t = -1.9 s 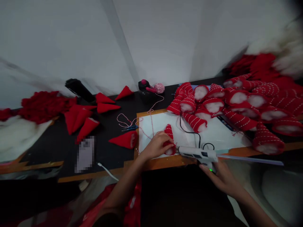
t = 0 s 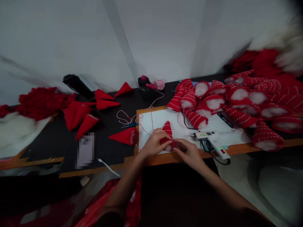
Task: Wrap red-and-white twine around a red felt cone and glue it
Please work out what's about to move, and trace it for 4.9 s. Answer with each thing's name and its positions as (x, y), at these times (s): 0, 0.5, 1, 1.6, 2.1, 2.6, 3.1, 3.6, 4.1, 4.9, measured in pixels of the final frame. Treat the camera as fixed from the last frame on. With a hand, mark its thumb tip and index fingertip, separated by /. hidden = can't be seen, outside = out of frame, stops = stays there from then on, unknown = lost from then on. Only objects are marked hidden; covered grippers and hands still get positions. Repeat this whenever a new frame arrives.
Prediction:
twine-wrapped red felt cone: (168, 134) (167, 134) (165, 134) (165, 134) (165, 135) (166, 135) (167, 135) (167, 135) (166, 137) (161, 135)
left hand: (172, 143)/(171, 142) (175, 142)/(176, 141) (168, 148)/(171, 149) (172, 144)/(173, 143) (166, 146)/(166, 144) (168, 147)/(169, 142) (169, 147)/(171, 144) (168, 149)/(169, 147) (164, 148)/(158, 139) (158, 145)/(151, 139)
right hand: (174, 149)/(171, 142) (174, 146)/(171, 142) (174, 144)/(171, 142) (173, 144)/(171, 142) (172, 144)/(170, 142) (173, 145)/(172, 142) (174, 142)/(174, 144) (174, 141)/(173, 143) (174, 141)/(174, 143) (185, 131)/(175, 133)

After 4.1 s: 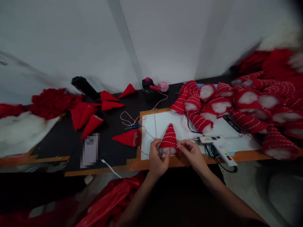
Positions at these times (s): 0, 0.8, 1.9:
twine-wrapped red felt cone: (169, 140) (165, 138) (186, 132)
left hand: (167, 151)/(162, 142) (161, 147)/(155, 142) (181, 158)/(180, 140)
right hand: (178, 144)/(177, 147) (189, 135)/(179, 137) (192, 126)/(180, 127)

